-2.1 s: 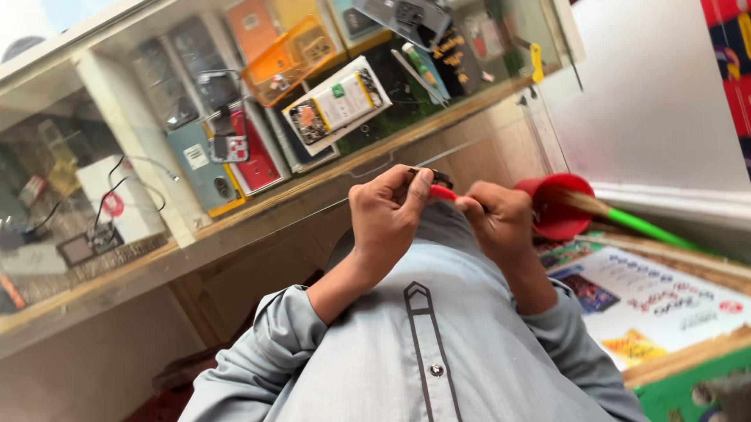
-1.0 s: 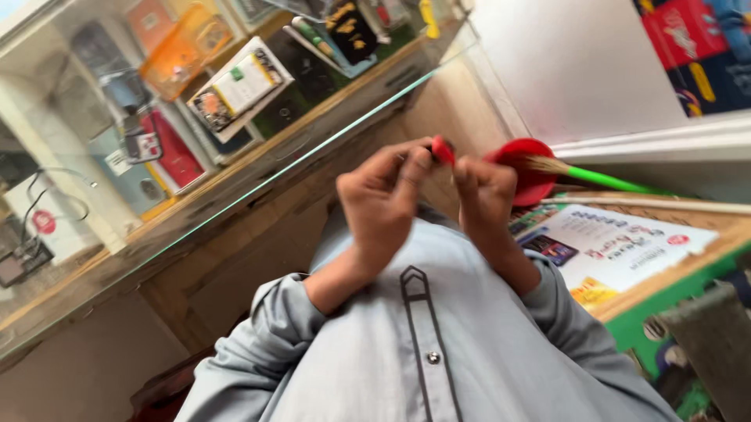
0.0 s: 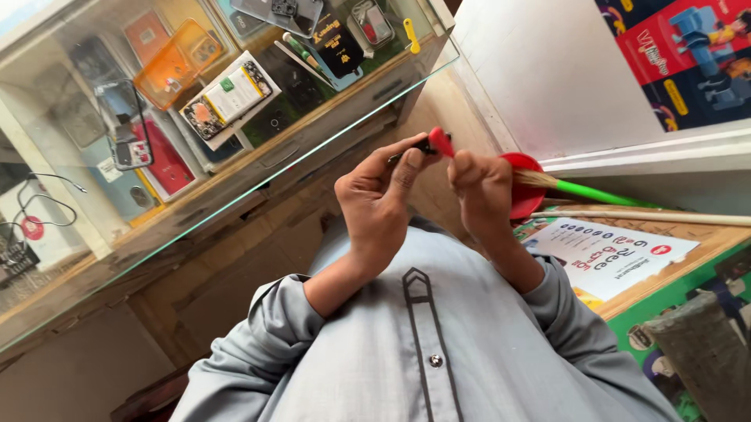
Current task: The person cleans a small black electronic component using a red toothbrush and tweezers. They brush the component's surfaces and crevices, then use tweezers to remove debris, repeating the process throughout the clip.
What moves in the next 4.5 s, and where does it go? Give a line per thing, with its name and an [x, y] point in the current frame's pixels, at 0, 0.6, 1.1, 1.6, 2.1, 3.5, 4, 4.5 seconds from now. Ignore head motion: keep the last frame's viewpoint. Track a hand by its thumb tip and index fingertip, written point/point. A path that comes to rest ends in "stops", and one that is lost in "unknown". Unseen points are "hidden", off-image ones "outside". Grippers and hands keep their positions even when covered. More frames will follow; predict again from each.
small black phone speaker module: [422, 147] [441, 161] [470, 171] [448, 167] [458, 155] [454, 176] [446, 168] [442, 165]
red toothbrush: [444, 144] [498, 151] [466, 183] [461, 159] [455, 163] [463, 180] [449, 183] [460, 157]
left hand: [416, 158]/[423, 140] [430, 165]/[433, 149] [451, 174]/[457, 161] [441, 177]/[452, 166] [432, 168]/[442, 158] [435, 190]/[433, 174] [426, 177]/[435, 166] [427, 171]/[437, 154]
right hand: [464, 163]/[457, 198] [477, 164]/[481, 188] [481, 173]/[484, 193] [477, 173]/[483, 194] [472, 160]/[478, 181] [466, 180]/[476, 182] [456, 155]/[490, 173] [467, 150]/[481, 178]

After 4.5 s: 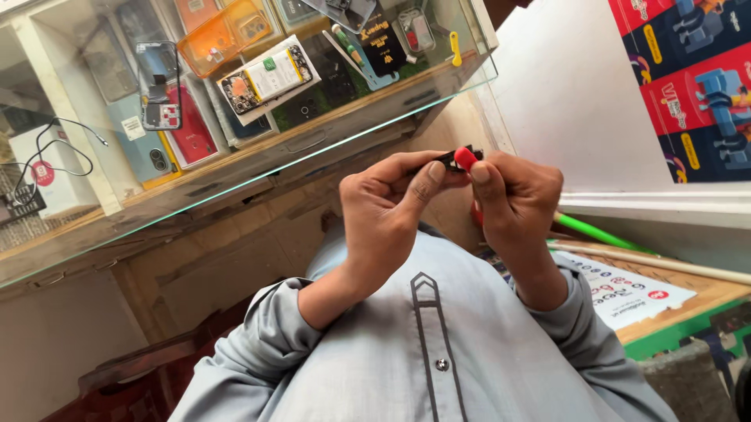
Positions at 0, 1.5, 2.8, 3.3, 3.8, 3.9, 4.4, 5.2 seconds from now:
small black phone speaker module: [451, 162] [461, 178] [456, 172] [459, 172] [453, 169] [451, 164] [454, 160] [486, 218]
red toothbrush: [468, 159] [475, 162] [466, 166] [473, 163] [467, 165] [475, 147] [502, 132] [588, 244]
left hand: [436, 166]/[448, 151] [448, 183]/[472, 184] [453, 187]/[470, 178] [457, 188]/[470, 158] [450, 184]/[466, 163] [450, 182]/[466, 160] [450, 182]/[459, 149] [463, 228]/[500, 182]
right hand: [476, 152]/[485, 183] [489, 156]/[495, 162] [477, 164]/[494, 180] [484, 155]/[499, 171] [481, 157]/[493, 170] [487, 156]/[496, 173] [515, 144]/[520, 157] [541, 234]/[551, 196]

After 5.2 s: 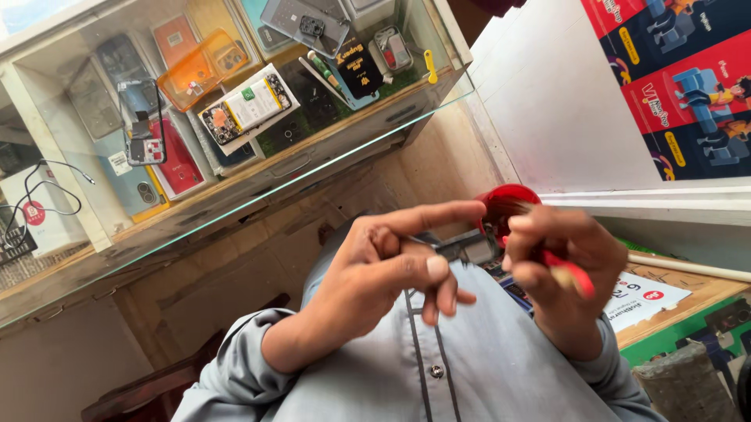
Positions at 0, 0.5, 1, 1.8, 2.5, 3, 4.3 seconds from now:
small black phone speaker module: [464, 250] [499, 418] [454, 252] [432, 218] [424, 217] [438, 225] [423, 196]
red toothbrush: [566, 271] [531, 311] [530, 248] [482, 214] [445, 211] [454, 210] [441, 188]
left hand: [441, 263]/[476, 213] [450, 404]/[517, 344] [437, 236]/[465, 230] [422, 212]/[443, 203] [417, 209]/[439, 193] [424, 217]/[447, 199] [420, 196]/[426, 164]
right hand: [520, 262]/[528, 223] [547, 417]/[561, 373] [547, 238]/[563, 227] [452, 218]/[473, 224] [446, 209]/[473, 220] [476, 196]/[496, 211] [454, 190]/[476, 203]

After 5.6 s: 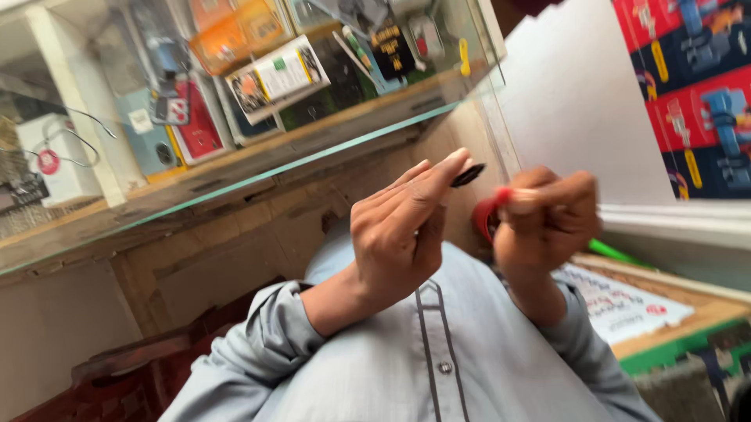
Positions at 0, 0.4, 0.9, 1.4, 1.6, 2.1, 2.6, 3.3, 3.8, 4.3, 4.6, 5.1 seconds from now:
small black phone speaker module: [466, 176] [487, 182] [495, 196] [515, 206] [509, 202] [492, 192] [472, 193] [443, 189] [465, 199] [479, 219] [478, 216] [472, 232]
red toothbrush: [503, 197] [569, 195] [512, 209] [502, 226] [491, 215] [516, 211] [501, 196] [477, 189] [518, 197] [549, 235] [551, 240] [546, 233]
left hand: [436, 192]/[453, 154] [444, 196]/[473, 169] [446, 207]/[480, 183] [460, 218]/[494, 191] [463, 209]/[489, 181] [456, 195]/[486, 168] [443, 205]/[470, 169] [426, 197]/[440, 161] [447, 196]/[462, 157] [455, 205]/[493, 178] [457, 196]/[467, 196] [469, 243]/[456, 221]
right hand: [512, 183]/[526, 194] [587, 200]/[592, 185] [507, 202]/[524, 201] [520, 227]/[535, 214] [503, 214]/[521, 204] [526, 199]/[541, 198] [502, 190]/[511, 195] [483, 197]/[494, 200] [512, 201]/[524, 178] [506, 233]/[509, 217] [506, 233]/[507, 219] [557, 232]/[535, 205]

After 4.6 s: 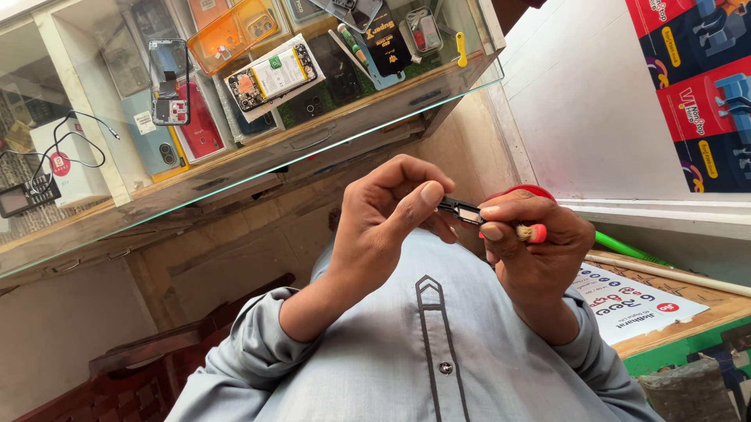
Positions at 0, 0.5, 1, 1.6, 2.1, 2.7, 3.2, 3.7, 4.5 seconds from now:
small black phone speaker module: [459, 210] [453, 226] [464, 234] [459, 230] [454, 218] [441, 222] [442, 216] [449, 206] [441, 230]
red toothbrush: [535, 232] [527, 225] [485, 240] [473, 235] [469, 225] [470, 215] [473, 206] [469, 216] [478, 216]
left hand: [433, 189]/[447, 189] [450, 237]/[438, 215] [446, 260]/[458, 243] [446, 245]/[461, 239] [454, 236]/[456, 226] [442, 235]/[448, 227] [444, 226]/[441, 218] [438, 228]/[436, 224] [439, 241]/[432, 241]
right hand: [489, 226]/[492, 212] [537, 224]/[517, 197] [490, 240]/[496, 231] [481, 228]/[496, 235] [481, 218]/[479, 223] [460, 207]/[479, 220] [459, 194]/[480, 208] [458, 194]/[486, 212] [454, 214]/[478, 221]

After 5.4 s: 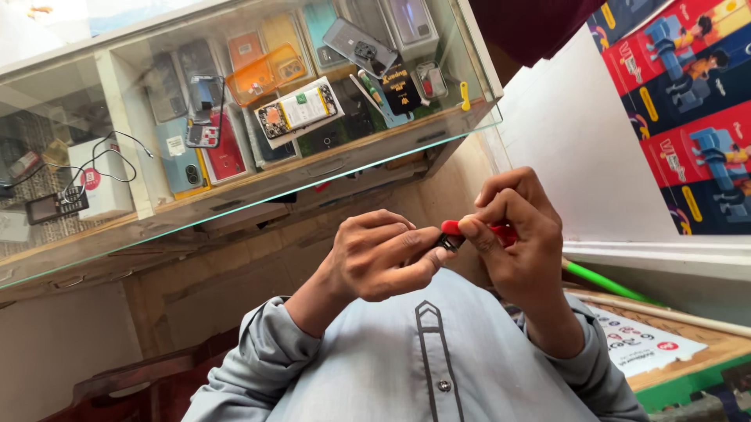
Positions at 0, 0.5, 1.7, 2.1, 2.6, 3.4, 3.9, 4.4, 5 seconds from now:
small black phone speaker module: [447, 241] [427, 240] [290, 212] [241, 119] [236, 91] [244, 75] [224, 88] [215, 97] [191, 113]
red toothbrush: [483, 231] [509, 208] [394, 192] [330, 107] [286, 78] [313, 63] [266, 96] [283, 111] [341, 130]
left hand: [443, 259]/[431, 258] [427, 264]/[416, 254] [252, 259]/[233, 222] [179, 111]/[205, 144] [210, 85]/[229, 101] [229, 83]/[242, 98] [223, 96]/[222, 105] [208, 113]/[203, 118] [180, 128]/[178, 136]
right hand: [464, 224]/[481, 235] [470, 202]/[489, 213] [340, 232]/[331, 178] [276, 138]/[286, 101] [299, 46]/[296, 46] [321, 62]/[316, 54] [274, 97]/[284, 92] [287, 110]/[296, 105] [344, 115]/[357, 109]

